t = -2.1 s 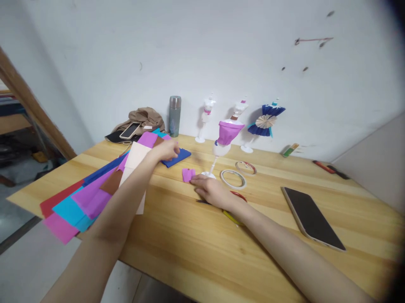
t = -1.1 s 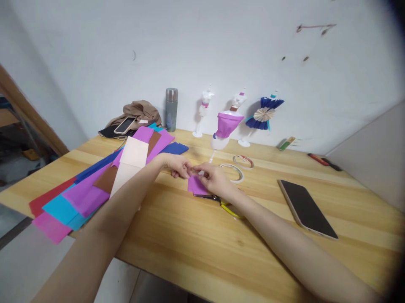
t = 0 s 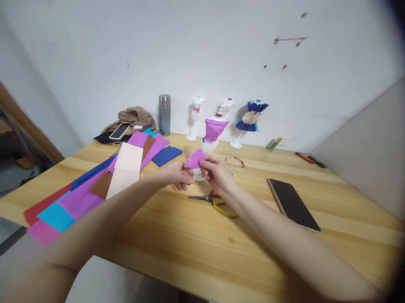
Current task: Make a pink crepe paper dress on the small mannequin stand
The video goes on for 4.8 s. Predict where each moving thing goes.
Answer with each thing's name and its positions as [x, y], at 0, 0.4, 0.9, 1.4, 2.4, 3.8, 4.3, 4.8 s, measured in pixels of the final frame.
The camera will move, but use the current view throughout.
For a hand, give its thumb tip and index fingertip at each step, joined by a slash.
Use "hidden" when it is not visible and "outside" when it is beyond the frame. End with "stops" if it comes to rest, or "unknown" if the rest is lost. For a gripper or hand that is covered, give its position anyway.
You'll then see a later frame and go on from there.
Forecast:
small pink crepe paper piece: [195, 159] [205, 161] [204, 174] [204, 177] [204, 180] [204, 180] [205, 180] [204, 187]
left hand: [195, 183]/[193, 177] [209, 167]/[207, 169] [207, 182]/[203, 183] [202, 181]/[201, 185] [200, 180]/[200, 183] [198, 176]/[195, 180] [198, 177]/[202, 176] [199, 179]/[195, 188]
right hand: [197, 162]/[199, 162] [210, 167]/[209, 166] [207, 175]/[211, 173] [204, 177]/[211, 182] [205, 179]/[209, 180] [206, 179]/[209, 179] [210, 179]/[210, 178] [212, 186]/[208, 184]

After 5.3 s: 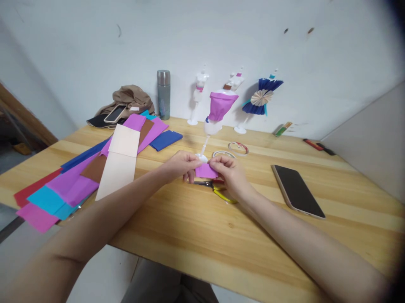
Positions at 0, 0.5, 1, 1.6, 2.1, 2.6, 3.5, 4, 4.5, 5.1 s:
small pink crepe paper piece: [206, 171] [204, 167] [205, 166] [203, 164] [203, 163] [202, 163] [203, 163] stops
right hand: [206, 162]/[210, 166] [210, 168]/[206, 158] [205, 161]/[207, 164] [207, 159]/[211, 169] [214, 156]/[219, 160] [205, 162]/[212, 168] [206, 162]/[213, 166] [206, 160]/[213, 165] [206, 162]/[211, 167] [213, 159]/[214, 153]

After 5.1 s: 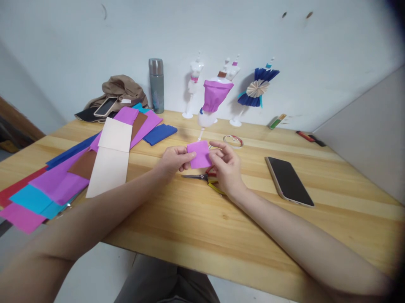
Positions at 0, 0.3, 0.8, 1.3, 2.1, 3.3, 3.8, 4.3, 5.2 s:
left hand: [195, 154]/[192, 161] [196, 156]/[193, 163] [197, 157]/[190, 165] [195, 155]/[199, 153] [193, 153]/[198, 156] [197, 155]/[198, 157] [197, 155]/[197, 162] [197, 157]/[196, 164] [194, 154]/[192, 161]
right hand: [207, 152]/[208, 146] [200, 154]/[202, 161] [202, 155]/[204, 159] [205, 157]/[204, 153] [211, 152]/[208, 156] [202, 155]/[206, 158] [204, 152]/[206, 157] [196, 161]/[201, 162] [191, 164]/[199, 168]

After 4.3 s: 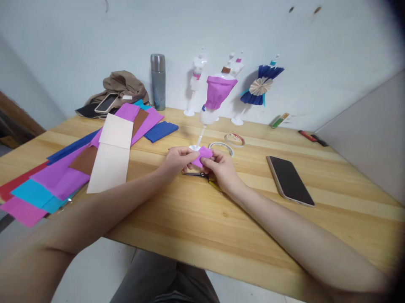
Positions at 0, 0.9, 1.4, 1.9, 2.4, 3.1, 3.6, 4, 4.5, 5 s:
small pink crepe paper piece: [202, 157] [198, 153] [197, 152] [196, 150] [197, 150] [205, 155] [201, 158] [202, 155] [202, 157] [198, 162]
left hand: [198, 154]/[197, 161] [195, 151]/[193, 158] [194, 149]/[190, 156] [193, 149]/[192, 154] [194, 149]/[193, 151] [203, 159]/[201, 158] [199, 154]/[196, 158] [197, 154]/[196, 157] [195, 153]/[200, 152] [196, 151]/[194, 160]

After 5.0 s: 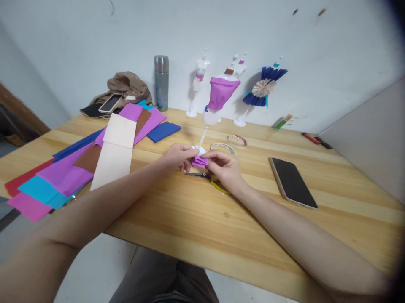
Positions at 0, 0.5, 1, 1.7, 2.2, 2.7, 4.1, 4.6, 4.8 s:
left hand: [198, 151]/[196, 160] [198, 155]/[194, 163] [203, 149]/[200, 159] [202, 154]/[198, 164] [200, 158]/[206, 160] [202, 159]/[200, 164] [205, 167]/[200, 169] stops
right hand: [201, 161]/[202, 159] [205, 164]/[198, 162] [200, 158]/[204, 165] [200, 156]/[207, 166] [205, 152]/[204, 164] [200, 158]/[203, 159] [201, 157]/[205, 161] stops

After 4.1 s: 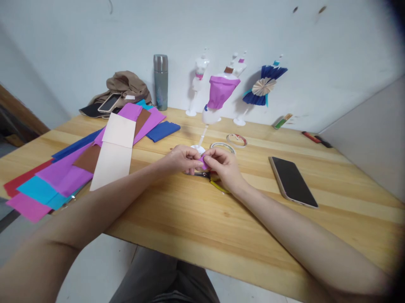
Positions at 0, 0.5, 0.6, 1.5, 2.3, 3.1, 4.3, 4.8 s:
small pink crepe paper piece: [204, 163] [204, 167] [204, 166] [202, 160] [200, 154] [196, 160] [201, 156] [199, 159]
left hand: [204, 166]/[200, 169] [204, 168]/[197, 169] [204, 169]/[198, 171] [205, 162]/[196, 165] [203, 155]/[199, 157] [202, 151]/[198, 168] [204, 153]/[201, 158] [202, 150]/[200, 159]
right hand: [200, 156]/[205, 160] [198, 159]/[203, 161] [199, 158]/[204, 163] [201, 156]/[204, 163] [209, 150]/[205, 159] [204, 158]/[199, 161] [199, 155]/[207, 164] [198, 159]/[206, 165]

